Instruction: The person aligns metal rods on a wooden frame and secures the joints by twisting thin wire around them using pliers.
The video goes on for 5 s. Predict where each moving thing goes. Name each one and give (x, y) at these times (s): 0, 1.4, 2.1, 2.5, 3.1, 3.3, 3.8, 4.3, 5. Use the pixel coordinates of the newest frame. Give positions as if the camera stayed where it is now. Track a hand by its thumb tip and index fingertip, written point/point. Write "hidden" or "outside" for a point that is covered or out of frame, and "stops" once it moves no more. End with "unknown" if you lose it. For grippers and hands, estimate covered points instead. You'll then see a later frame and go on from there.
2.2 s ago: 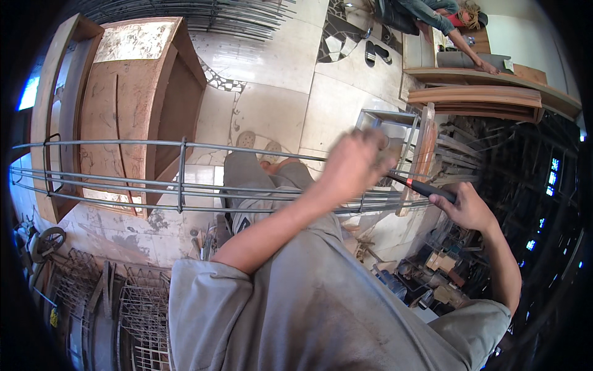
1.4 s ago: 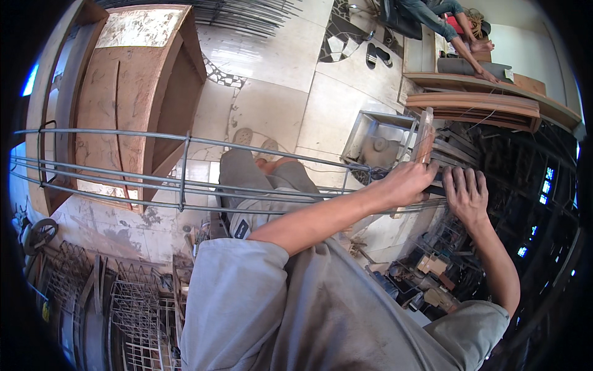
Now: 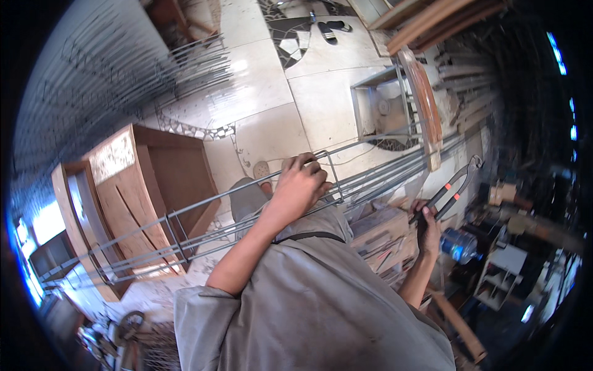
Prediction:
black pliers with orange bands: (452, 191) (352, 277) (168, 340) (150, 341) (104, 335) (101, 332) (82, 311) (66, 309) (54, 307)
left hand: (328, 187)/(321, 179) (263, 304)/(268, 304) (189, 370)/(175, 351) (181, 370)/(172, 362) (123, 362)/(122, 358) (118, 360)/(117, 356) (98, 354)/(98, 353) (85, 345)/(83, 343) unknown
right hand: (426, 206)/(417, 209) (349, 281)/(334, 283) (191, 346)/(199, 346) (169, 347)/(177, 346) (117, 342)/(122, 341) (110, 335)/(111, 332) (89, 315)/(89, 308) (71, 313)/(72, 308) (59, 311)/(58, 307)

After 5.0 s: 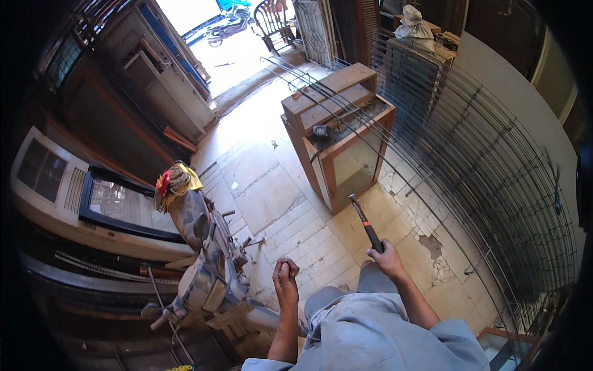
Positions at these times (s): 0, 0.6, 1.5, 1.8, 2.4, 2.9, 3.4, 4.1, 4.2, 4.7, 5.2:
black pliers with orange bands: (367, 225) (296, 115) (296, 108) stops
long steel rod cage with stirrups: (445, 227) (445, 227) (445, 227) (445, 227) (348, 112) (354, 125) (352, 121) (356, 133) (356, 138) (409, 238) (409, 238)
left hand: (285, 263)/(291, 269) (274, 167)/(274, 175) (252, 75)/(255, 81) (258, 71)/(261, 71) (256, 69)/(260, 71) (256, 71)/(260, 74) (256, 68)/(257, 68) (255, 76)/(253, 74) (253, 79)/(251, 76) (259, 80)/(256, 75) (283, 80)/(284, 87)
right hand: (367, 250)/(374, 248) (310, 133)/(314, 122) (303, 133)/(309, 117) (329, 136)/(334, 130) (380, 159)/(387, 159) (418, 210)/(417, 211) (417, 209)/(415, 208) (416, 210)/(414, 207) (414, 208)/(410, 205) (403, 203)/(396, 202) (414, 285)/(409, 282)

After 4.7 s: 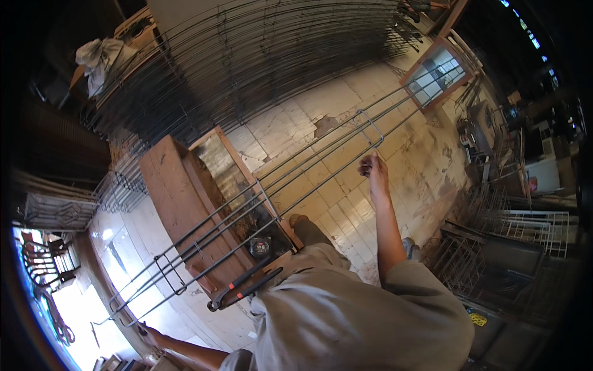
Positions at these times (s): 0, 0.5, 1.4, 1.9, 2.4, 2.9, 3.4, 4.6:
long steel rod cage with stirrups: (329, 153) (329, 153) (389, 123) (390, 118) (340, 164) (333, 151) (389, 124) (388, 159)
left hand: (143, 323)/(134, 325) (249, 328)/(240, 320) (333, 184)/(323, 185) (329, 166)/(316, 169) (349, 168)/(338, 170) (356, 148)/(339, 156) (358, 159)/(342, 158) (368, 151)/(353, 160)
right hand: (374, 154)/(366, 160) (417, 153)/(411, 157) (440, 88)/(434, 89) (440, 78)/(434, 79) (450, 84)/(444, 83) (448, 72)/(442, 73) (448, 74)/(443, 76) (462, 74)/(462, 74)

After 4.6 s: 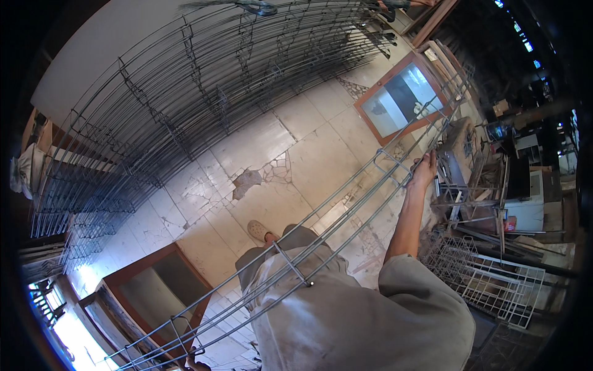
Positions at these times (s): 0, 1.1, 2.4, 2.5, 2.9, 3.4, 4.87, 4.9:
long steel rod cage with stirrups: (293, 262) (293, 254) (283, 240) (279, 236) (263, 225) (215, 243) (225, 249) (224, 249)
left hand: (190, 358)/(183, 355) (192, 347)/(178, 346) (161, 327)/(154, 319) (159, 318)/(152, 313) (141, 304)/(125, 296) (158, 331)/(153, 332) (171, 319)/(174, 315) (171, 318)/(173, 314)
right hand: (428, 155)/(428, 150) (431, 145)/(434, 141) (411, 107)/(419, 107) (405, 107)/(414, 105) (388, 92)/(398, 88) (368, 98)/(373, 87) (385, 108)/(385, 98) (386, 108)/(386, 98)

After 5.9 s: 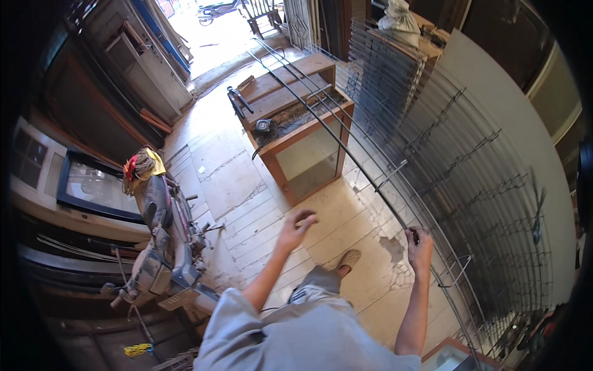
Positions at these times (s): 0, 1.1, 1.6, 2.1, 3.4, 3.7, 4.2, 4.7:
long steel rod cage with stirrups: (398, 199) (380, 169) (375, 166) (368, 164) (371, 165) (376, 169) (373, 171) (393, 193)
left hand: (313, 215)/(313, 213) (262, 163)/(267, 165) (309, 130)/(311, 134) (315, 120)/(316, 123) (324, 121)/(324, 124) (338, 125)/(341, 121) (343, 141)/(344, 137) (340, 138)/(342, 134)
right hand: (407, 233)/(410, 229) (415, 226)/(419, 227) (401, 226)/(405, 222) (406, 227)/(407, 227) (413, 236)/(416, 236) (421, 224)/(427, 220) (417, 230)/(421, 228) (415, 228)/(422, 236)

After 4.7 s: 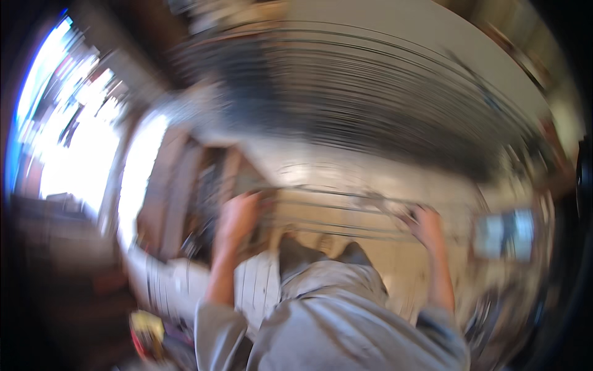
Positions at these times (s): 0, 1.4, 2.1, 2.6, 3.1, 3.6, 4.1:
long steel rod cage with stirrups: (357, 211) (324, 211) stops
left hand: (262, 207)/(259, 200) (262, 208)/(256, 205) (260, 211)/(261, 203) (262, 212)/(261, 202) (262, 209)/(261, 199) (259, 220)/(259, 210) (256, 210)/(258, 201)
right hand: (399, 217)/(409, 216) (426, 220)/(426, 218) (421, 222)/(421, 219) (421, 222)/(422, 216) (421, 219)/(423, 215) (410, 230)/(413, 227) (418, 223)/(420, 220)

